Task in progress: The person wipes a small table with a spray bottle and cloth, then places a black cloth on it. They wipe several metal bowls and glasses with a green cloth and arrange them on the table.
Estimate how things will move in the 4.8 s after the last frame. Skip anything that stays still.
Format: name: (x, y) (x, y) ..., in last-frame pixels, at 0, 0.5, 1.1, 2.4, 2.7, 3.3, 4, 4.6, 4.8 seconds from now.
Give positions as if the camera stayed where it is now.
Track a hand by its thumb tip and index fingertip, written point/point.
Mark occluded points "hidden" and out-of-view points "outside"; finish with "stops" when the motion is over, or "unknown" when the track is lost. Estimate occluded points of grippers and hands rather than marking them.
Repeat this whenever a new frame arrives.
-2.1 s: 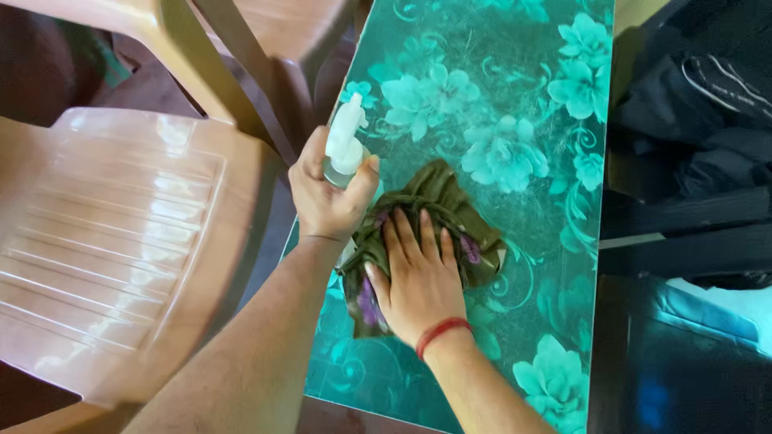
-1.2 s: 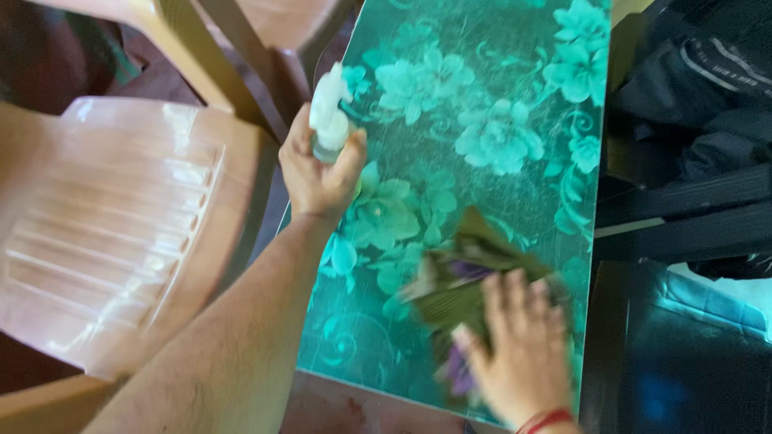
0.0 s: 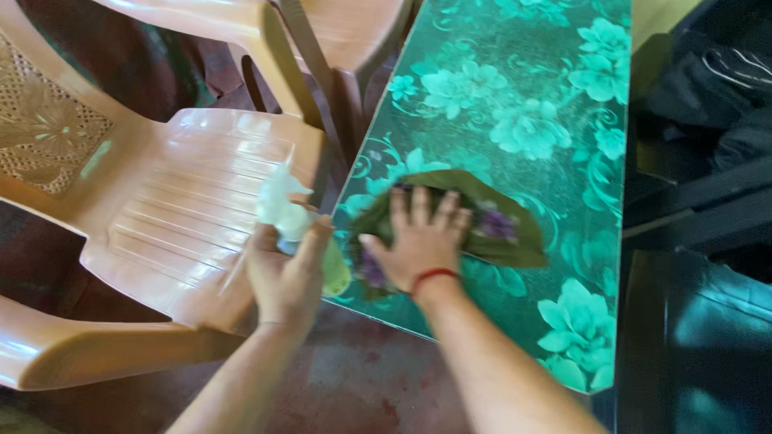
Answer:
spray bottle with white nozzle and green liquid: (302, 235) (348, 282) (511, 354) outside outside outside outside stops
olive green wiping cloth: (444, 227) (448, 282) (673, 416) outside outside outside outside stops
left hand: (323, 224)/(311, 216) (365, 266)/(355, 249) (545, 355)/(535, 332) outside outside outside outside outside outside
right hand: (363, 238)/(398, 183) (436, 340)/(437, 295) (733, 413)/(714, 395) outside outside outside outside outside outside

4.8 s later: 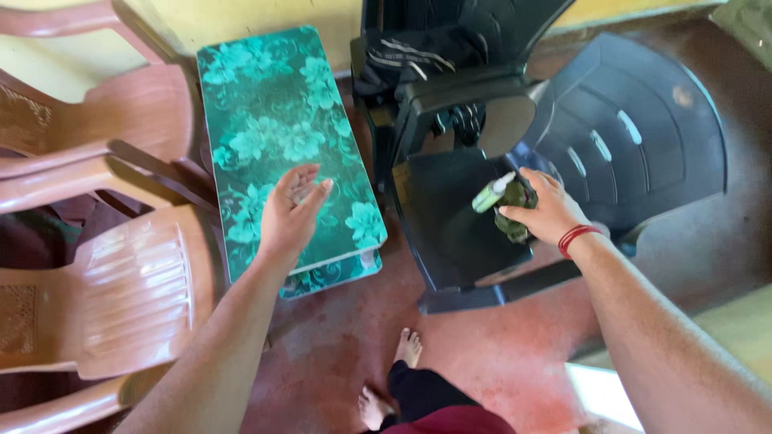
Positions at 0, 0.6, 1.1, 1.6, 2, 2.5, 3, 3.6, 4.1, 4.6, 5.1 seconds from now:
black cloth with white edge stripes: (419, 63) (419, 63) (419, 63) (419, 63) (420, 58) (422, 75) outside outside (261, 81) (273, 71) (283, 49)
left hand: (327, 182)/(318, 166) (331, 109)/(319, 96) (328, 72)/(322, 62) (347, 59)/(339, 55) (353, 54)/(346, 54) (337, 56)/(332, 61) (311, 11)/(307, 18) outside outside outside/(221, 0) (248, 49)/(236, 29)
right hand: (503, 211)/(522, 170) (464, 117)/(482, 79) (433, 97)/(454, 63) (425, 83)/(436, 58) (412, 82)/(417, 51) (444, 58)/(438, 54) outside outside (248, 55)/(270, 31) outside outside

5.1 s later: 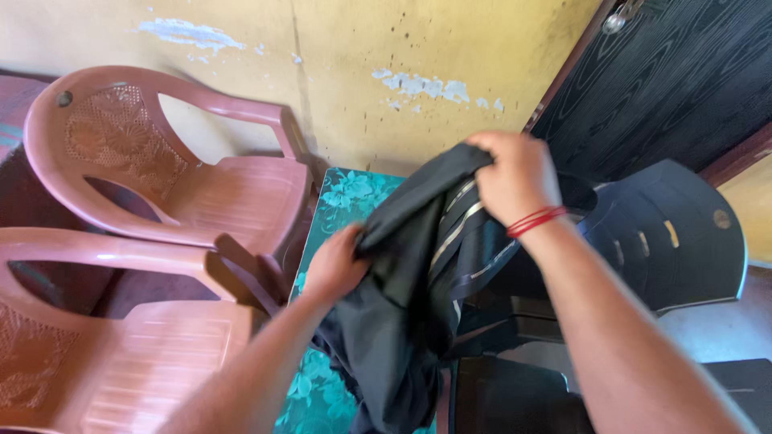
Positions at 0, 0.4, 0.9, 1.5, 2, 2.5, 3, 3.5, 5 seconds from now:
black cloth with white edge stripes: (404, 295) (440, 254) (404, 231) (375, 254) (378, 269) (401, 267) (361, 287) (338, 229) (237, 424)
left hand: (368, 256)/(365, 231) (379, 289)/(377, 284) (350, 117)/(347, 129) (342, 105)/(340, 112) (397, 254)/(379, 168) (310, 267)/(318, 248) (229, 170)/(220, 129) (76, 97)/(69, 92) outside
right hand: (482, 162)/(465, 140) (532, 89)/(510, 61) (536, 114)/(525, 91) (355, 299)/(390, 244) (428, 163)/(422, 157) (489, 163)/(473, 137) (552, 303)/(575, 281) (527, 234)/(560, 199) (423, 197)/(407, 195)

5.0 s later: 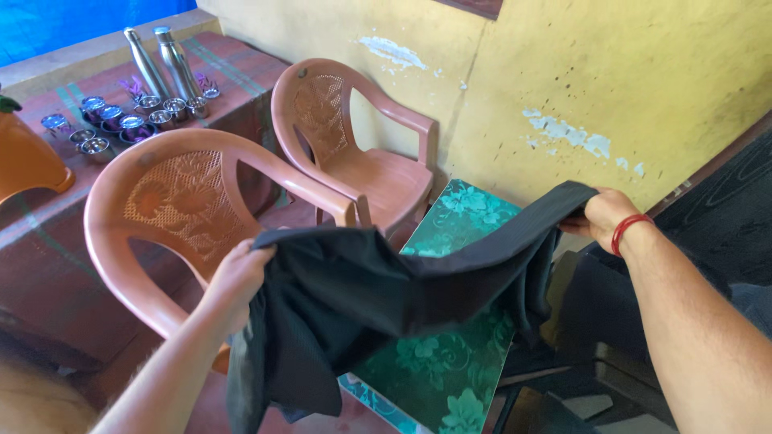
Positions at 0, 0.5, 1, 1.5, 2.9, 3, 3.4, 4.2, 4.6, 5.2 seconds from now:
black cloth with white edge stripes: (386, 295) (399, 260) (363, 153) (484, 279) (450, 322) (453, 322) (465, 325) (460, 334) (454, 311) (467, 307)
left hand: (282, 246)/(287, 242) (293, 245)/(281, 242) (346, 249)/(324, 241) (409, 301)/(389, 282) (322, 403)/(308, 402) (320, 409)/(304, 408) (372, 329)/(355, 324) (310, 377)/(302, 373) (353, 336)/(341, 334) (407, 270)/(393, 269)
right hand: (572, 195)/(558, 190) (554, 156)/(546, 155) unknown

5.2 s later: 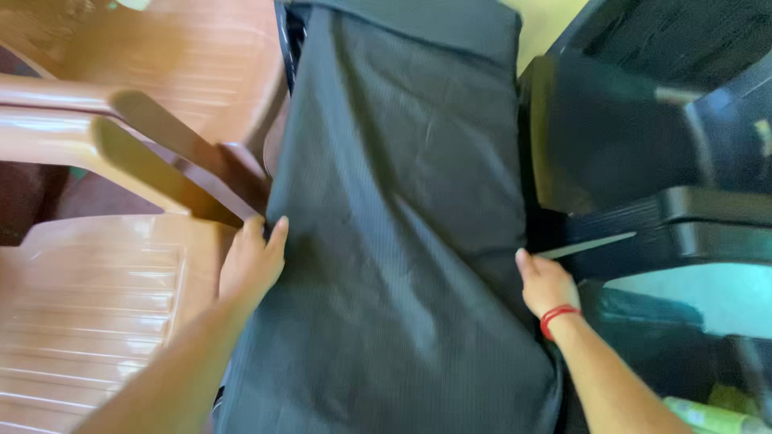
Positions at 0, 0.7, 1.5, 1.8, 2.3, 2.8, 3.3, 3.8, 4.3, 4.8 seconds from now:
black cloth with white edge stripes: (404, 235) (390, 200) (400, 170) (394, 152) (399, 115) (409, 113) (408, 107) (412, 105) (421, 82) (414, 115)
left hand: (278, 221)/(258, 224) (294, 132)/(265, 132) (281, 92)/(273, 101) (280, 81)/(272, 89) (304, 83)/(292, 69) (375, 39)/(366, 13) (378, 35)/(365, 5) (373, 6)/(353, 8) (364, 4)/(354, 8) (364, 1)/outside
right hand: (518, 251)/(522, 266) (506, 158)/(515, 185) (501, 123)/(506, 143) (499, 116)/(503, 136) (507, 116)/(518, 109) (464, 70)/(480, 48) (455, 32)/(475, 30) (460, 26)/(477, 34) (370, 72)/(385, 40) (517, 101)/(513, 115)

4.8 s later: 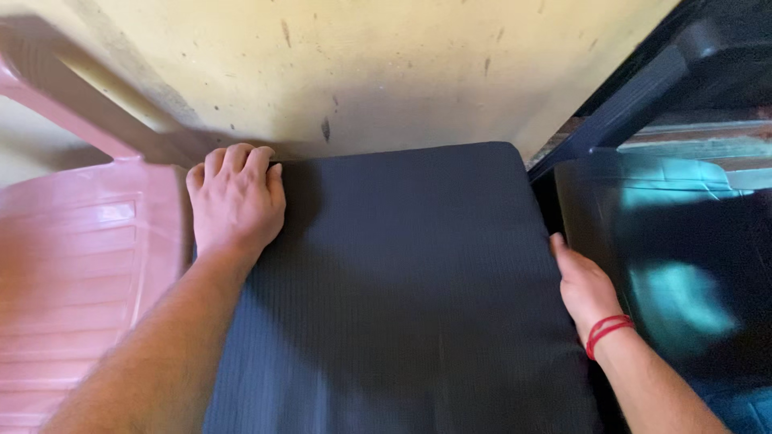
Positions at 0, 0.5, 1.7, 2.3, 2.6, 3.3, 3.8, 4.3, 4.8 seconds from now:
black cloth with white edge stripes: (404, 319) (402, 329) (377, 330) (384, 340) (373, 335) (368, 362) (384, 411) outside outside
left hand: (278, 171)/(270, 163) (292, 189)/(271, 160) (323, 274)/(300, 217) (329, 270)/(300, 218) (329, 268)/(301, 214) (325, 263)/(296, 212) (315, 270)/(308, 247) outside/(424, 400) outside
right hand: (557, 240)/(550, 246) (583, 260)/(552, 281) (311, 351)/(323, 264) (431, 192)/(460, 137) (342, 232)/(356, 165) (380, 274)/(406, 212) (383, 415)/(414, 330) (445, 398)/(489, 317) (419, 421)/(441, 352)

